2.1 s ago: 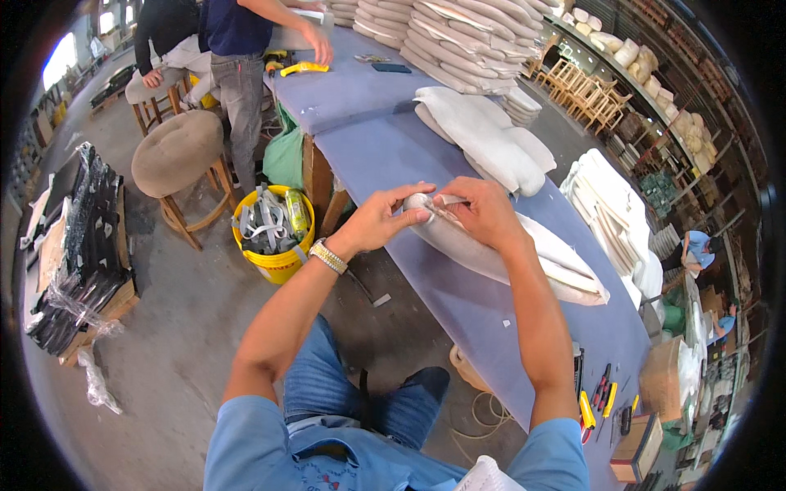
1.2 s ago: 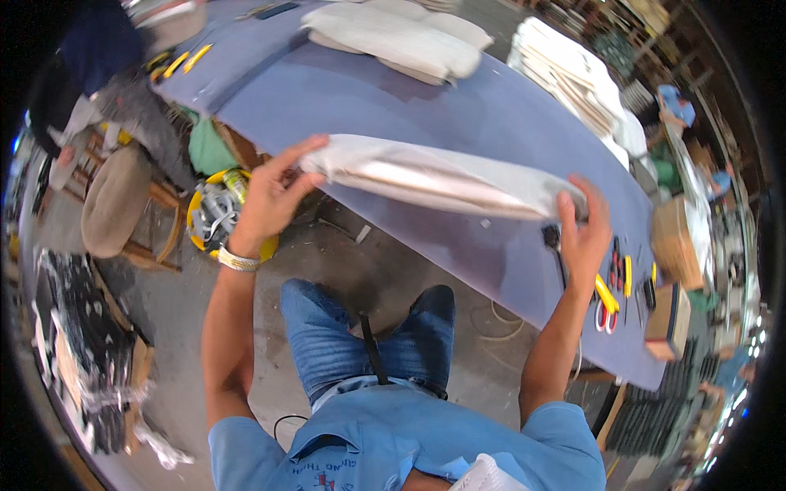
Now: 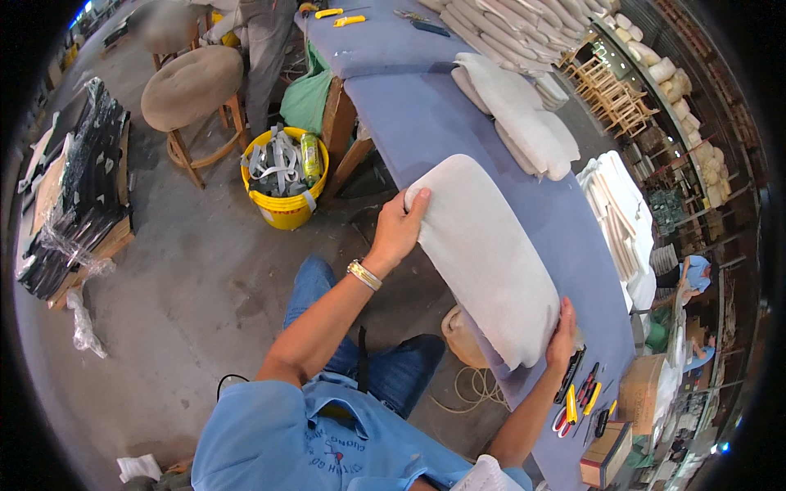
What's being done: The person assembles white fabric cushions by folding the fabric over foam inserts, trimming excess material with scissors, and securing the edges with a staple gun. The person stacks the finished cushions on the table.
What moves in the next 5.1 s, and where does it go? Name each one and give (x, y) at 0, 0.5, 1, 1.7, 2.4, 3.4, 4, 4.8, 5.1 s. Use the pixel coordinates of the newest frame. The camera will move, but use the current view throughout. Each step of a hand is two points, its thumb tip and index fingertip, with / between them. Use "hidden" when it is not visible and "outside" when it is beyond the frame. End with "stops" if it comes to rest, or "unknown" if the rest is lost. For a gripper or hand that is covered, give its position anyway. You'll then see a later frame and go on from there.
white fabric-covered cushion: (486, 258) (590, 271) (586, 282) (599, 322) (543, 289) (549, 300) (556, 299) (523, 282) (508, 284)
left hand: (430, 192)/(427, 194) (641, 283)/(645, 217) (629, 333)/(663, 279) (574, 291)/(606, 240) (515, 247)/(514, 226) (511, 312)/(533, 267) (490, 263)/(502, 227) (483, 184)/(483, 203) (446, 223)/(447, 226)
right hand: (567, 309)/(564, 302) (562, 317)/(561, 307) (555, 312)/(552, 302) (601, 303)/(625, 272) (549, 229)/(546, 228) (553, 299)/(548, 297) (527, 259)/(527, 252) (459, 273)/(485, 234) (443, 287)/(450, 246)

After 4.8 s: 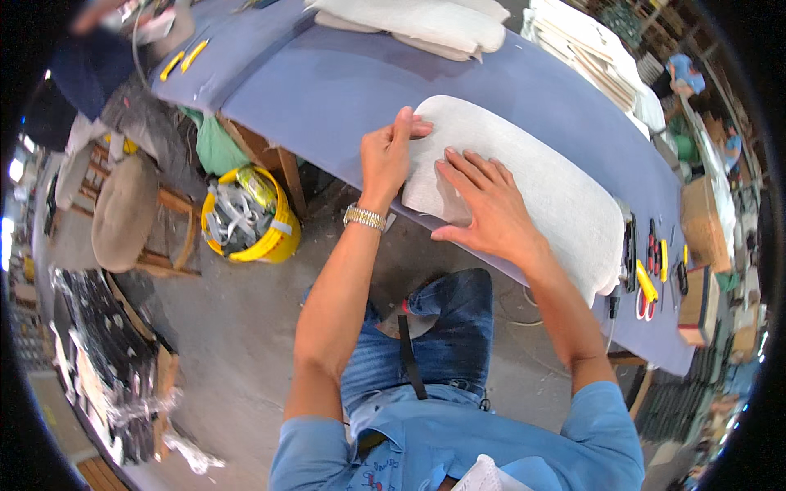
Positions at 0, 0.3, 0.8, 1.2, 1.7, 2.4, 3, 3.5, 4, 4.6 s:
white fabric-covered cushion: (522, 190) (505, 205) (518, 206) (516, 214) (521, 217) (523, 219) (519, 220) (527, 232) (543, 170) (611, 142)
left hand: (407, 111)/(425, 128) (391, 184)/(399, 181) (413, 231)/(398, 220) (397, 214)/(390, 208) (406, 219)/(389, 193) (370, 191)/(360, 168) (373, 191)/(368, 166) (356, 204)/(363, 171) (333, 201)/(346, 167) (626, 133)/(648, 83)
right hand: (444, 223)/(446, 164) (437, 246)/(413, 204) (414, 217)/(426, 214) (426, 237)/(426, 207) (414, 210)/(422, 199) (384, 193)/(383, 172) (385, 194)/(376, 170) (622, 252)/(620, 236) (710, 188)/(656, 146) (708, 84)/(647, 64)

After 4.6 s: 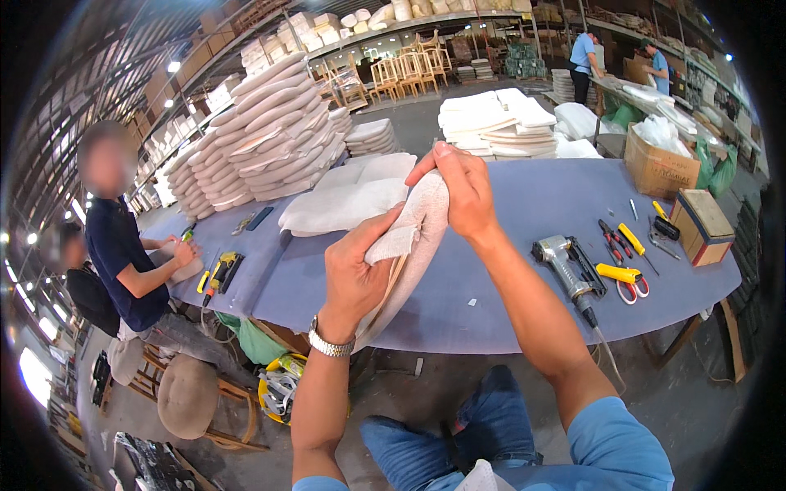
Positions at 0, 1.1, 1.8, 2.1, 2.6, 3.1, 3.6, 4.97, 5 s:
white fabric-covered cushion: (405, 252) (413, 260) (402, 299) (410, 300) (415, 314) (421, 352) (431, 351) (400, 313) (393, 313)
left hand: (409, 241)/(402, 205) (370, 248)/(373, 246) (444, 252)/(444, 220) (445, 253)/(434, 256) (465, 273)/(460, 262) (493, 282)/(484, 278) (493, 289)/(495, 276) (414, 346)/(381, 297) (408, 347)/(373, 298)
right hand: (443, 146)/(418, 178) (469, 156)/(433, 181) (471, 227)/(450, 249) (482, 237)/(452, 260) (484, 240)/(457, 261) (504, 257)/(481, 269) (500, 281)/(500, 272) (426, 243)/(399, 280) (419, 241)/(390, 279)

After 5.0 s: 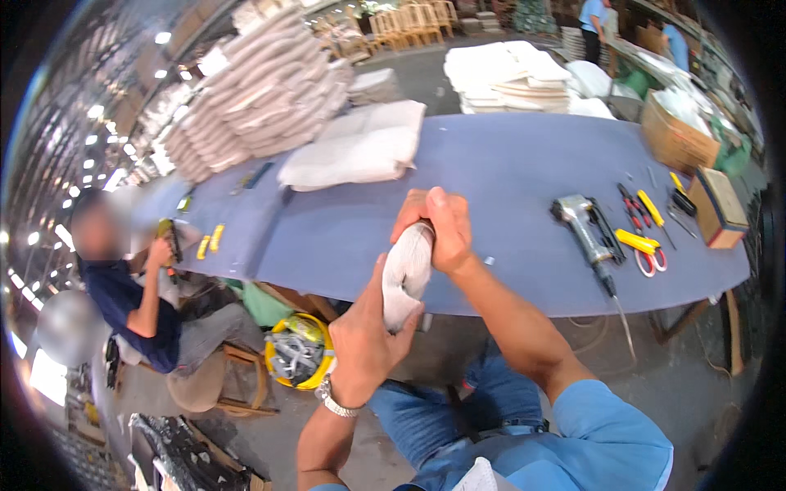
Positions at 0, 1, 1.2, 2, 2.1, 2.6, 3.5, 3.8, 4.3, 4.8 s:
white fabric-covered cushion: (407, 273) (422, 197) (397, 225) (487, 238) (485, 243) (477, 225) (477, 144) (434, 150) (420, 158) (354, 227)
left hand: (422, 310)/(383, 255) (432, 259)/(372, 203) (407, 288)/(345, 236) (372, 308)/(362, 297) (358, 295)/(365, 285) (366, 263)/(355, 232) (513, 232)/(434, 143) (491, 218)/(406, 149) (473, 234)/(374, 180) (314, 241)/(240, 228)
right hand: (438, 190)/(402, 233) (514, 69)/(445, 70) (457, 90)/(404, 112) (559, 197)/(562, 196) (556, 196)/(558, 200) (549, 198)/(544, 212) (496, 160)/(476, 171) (466, 179)/(443, 188) (449, 200)/(441, 205) (447, 217)/(443, 219)

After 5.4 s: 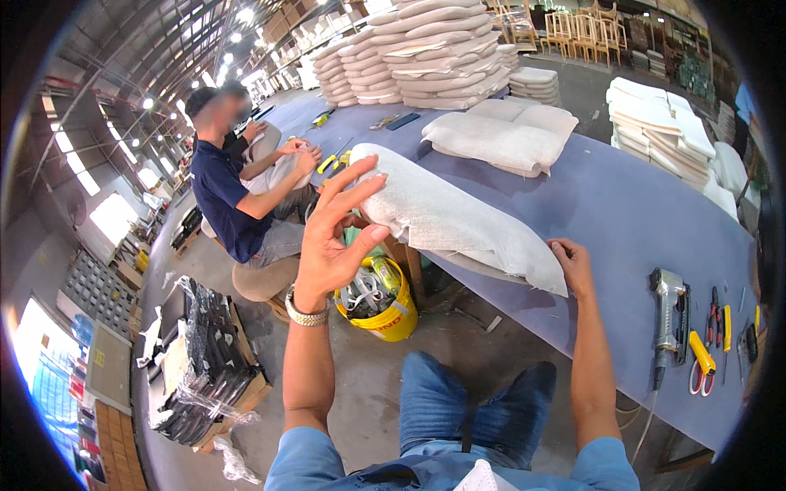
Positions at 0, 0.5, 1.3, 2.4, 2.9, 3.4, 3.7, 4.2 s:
white fabric-covered cushion: (457, 221) (466, 232) (454, 242) (438, 215) (439, 212) (440, 217) stops
left hand: (390, 232)/(376, 178) (399, 243)/(386, 193) (372, 256)/(357, 207) (353, 189)/(350, 177) (349, 183)/(355, 173) (347, 190)/(359, 185) stops
right hand: (554, 245)/(550, 245) (573, 233)/(558, 238) (583, 230)/(564, 231) (545, 256)/(538, 237) (548, 250)/(540, 238) (550, 247)/(539, 239) stops

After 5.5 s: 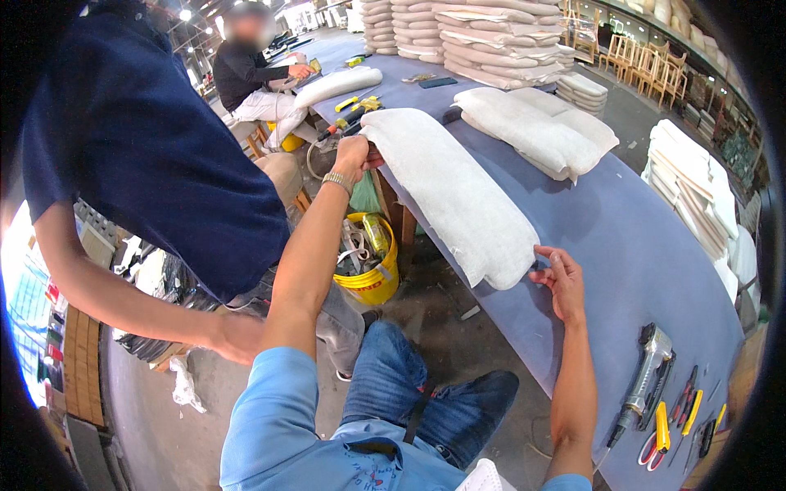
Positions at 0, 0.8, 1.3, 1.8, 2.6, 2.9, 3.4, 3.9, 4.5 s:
white fabric-covered cushion: (452, 194) (449, 195) (459, 185) (424, 228) (431, 266) (428, 283) (487, 217) (599, 80) (564, 141)
left hand: (364, 139)/(376, 139) (366, 119)/(368, 121) (390, 135)/(363, 89) (301, 164)/(327, 180) (316, 242)/(333, 247) (309, 261)/(327, 266) (385, 136)/(401, 154) (533, 27)/(516, 14) (432, 200)/(422, 217)
right hand: (553, 251)/(538, 249) (548, 252)/(544, 241) (550, 254)/(549, 243) (532, 263)/(538, 254) (512, 297)/(539, 267) (514, 312)/(528, 302) (565, 317)/(562, 319) (684, 187)/(692, 202) (601, 194)/(620, 200)

